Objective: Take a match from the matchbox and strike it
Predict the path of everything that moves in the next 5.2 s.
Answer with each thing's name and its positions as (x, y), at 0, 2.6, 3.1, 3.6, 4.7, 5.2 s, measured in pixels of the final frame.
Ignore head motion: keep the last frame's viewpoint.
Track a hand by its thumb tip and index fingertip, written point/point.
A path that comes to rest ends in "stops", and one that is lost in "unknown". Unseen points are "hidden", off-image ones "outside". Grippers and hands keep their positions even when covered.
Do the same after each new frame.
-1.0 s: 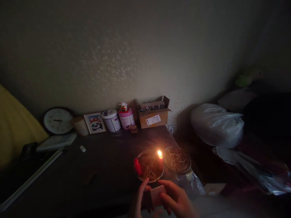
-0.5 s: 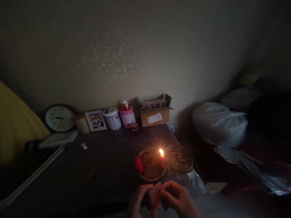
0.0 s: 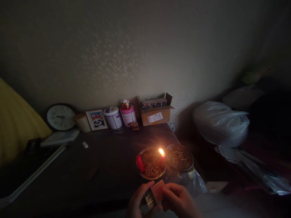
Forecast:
small reddish-brown matchbox: (156, 194) (155, 212) (158, 210) (160, 206) (158, 196) (154, 196)
right hand: (161, 189)/(159, 201) outside (159, 202)/(161, 207) (161, 188)/(159, 189) (169, 177)/(164, 174) (169, 177)/(167, 179)

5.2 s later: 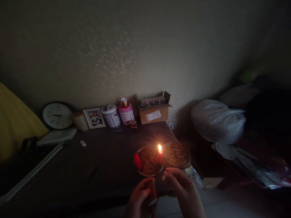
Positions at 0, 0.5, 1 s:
small reddish-brown matchbox: (152, 192) (148, 198) (142, 191)
wooden matchstick: (165, 177) (163, 176) (160, 187)
left hand: (151, 187)/(154, 181) (152, 186)/(155, 188) (142, 184)/(143, 191)
right hand: (166, 174)/(164, 176) (164, 175)/(163, 177) (157, 181)/(158, 182)

